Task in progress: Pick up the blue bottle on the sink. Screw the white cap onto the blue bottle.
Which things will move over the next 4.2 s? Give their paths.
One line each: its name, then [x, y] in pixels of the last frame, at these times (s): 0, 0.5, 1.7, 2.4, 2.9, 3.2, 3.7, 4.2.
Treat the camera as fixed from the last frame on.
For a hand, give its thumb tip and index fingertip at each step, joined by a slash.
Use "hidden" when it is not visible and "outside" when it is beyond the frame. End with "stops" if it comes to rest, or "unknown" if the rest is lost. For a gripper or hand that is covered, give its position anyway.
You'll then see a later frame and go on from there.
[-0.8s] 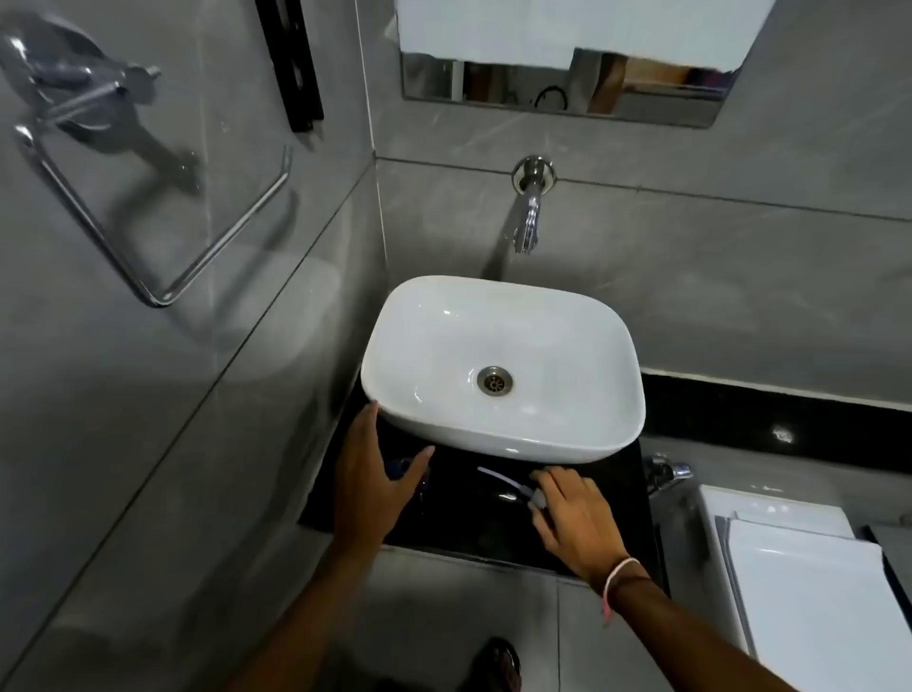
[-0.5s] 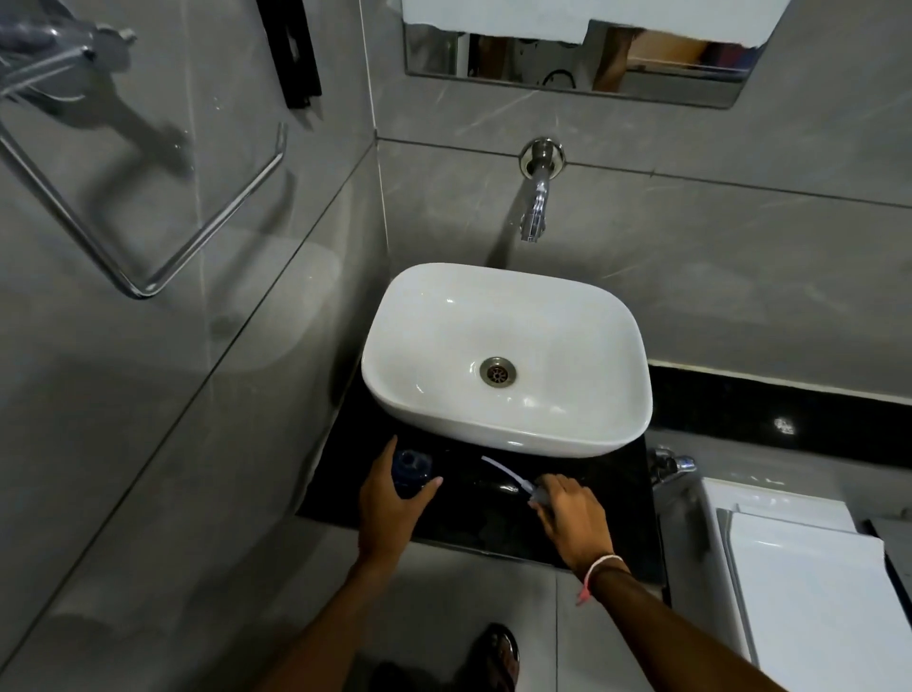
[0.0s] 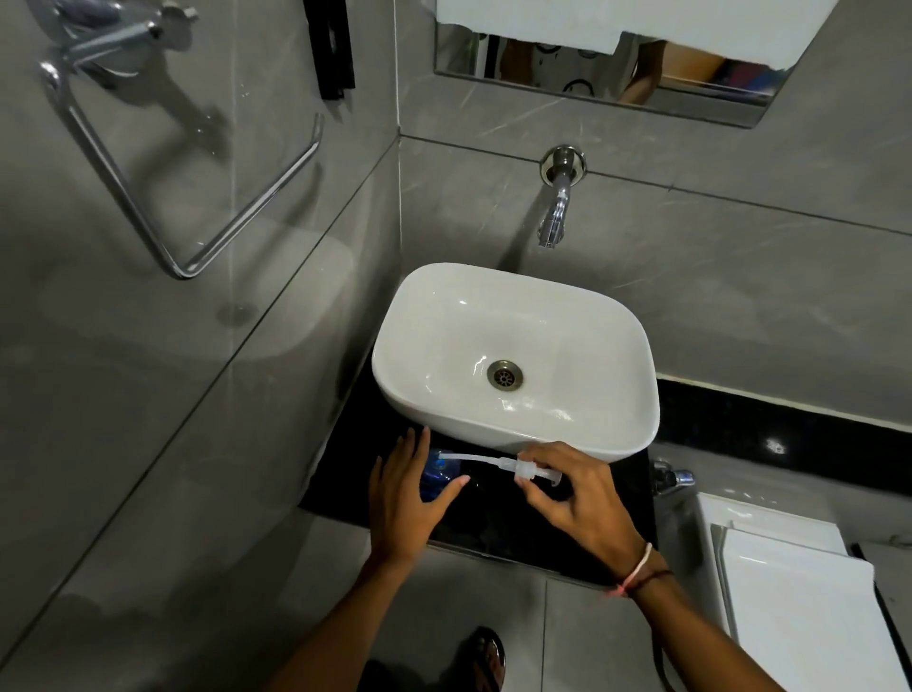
white pump cap with tube: [524, 468] [460, 444] [440, 450] stops
left hand: [467, 479]/[425, 431] [462, 483]/[427, 437] [446, 483]/[427, 440] stops
right hand: [521, 478]/[521, 460] [465, 449]/[437, 410] [423, 482]/[432, 446] [437, 475]/[442, 442] [432, 478]/[444, 441] [438, 471]/[447, 441] [427, 473]/[433, 442] [423, 469]/[430, 442]

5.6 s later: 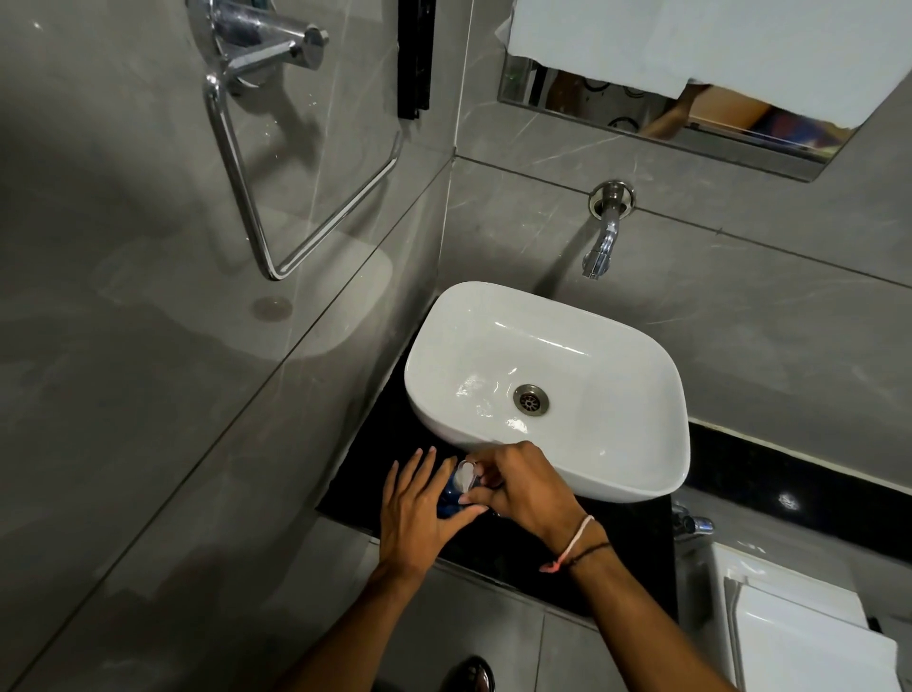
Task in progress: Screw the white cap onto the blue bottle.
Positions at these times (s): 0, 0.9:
blue bottle: [453, 497] [430, 491]
white pump cap with tube: [465, 475] [437, 468]
left hand: [479, 506]/[442, 466] [451, 502]/[425, 460]
right hand: [462, 499]/[465, 474] [454, 481]/[451, 466]

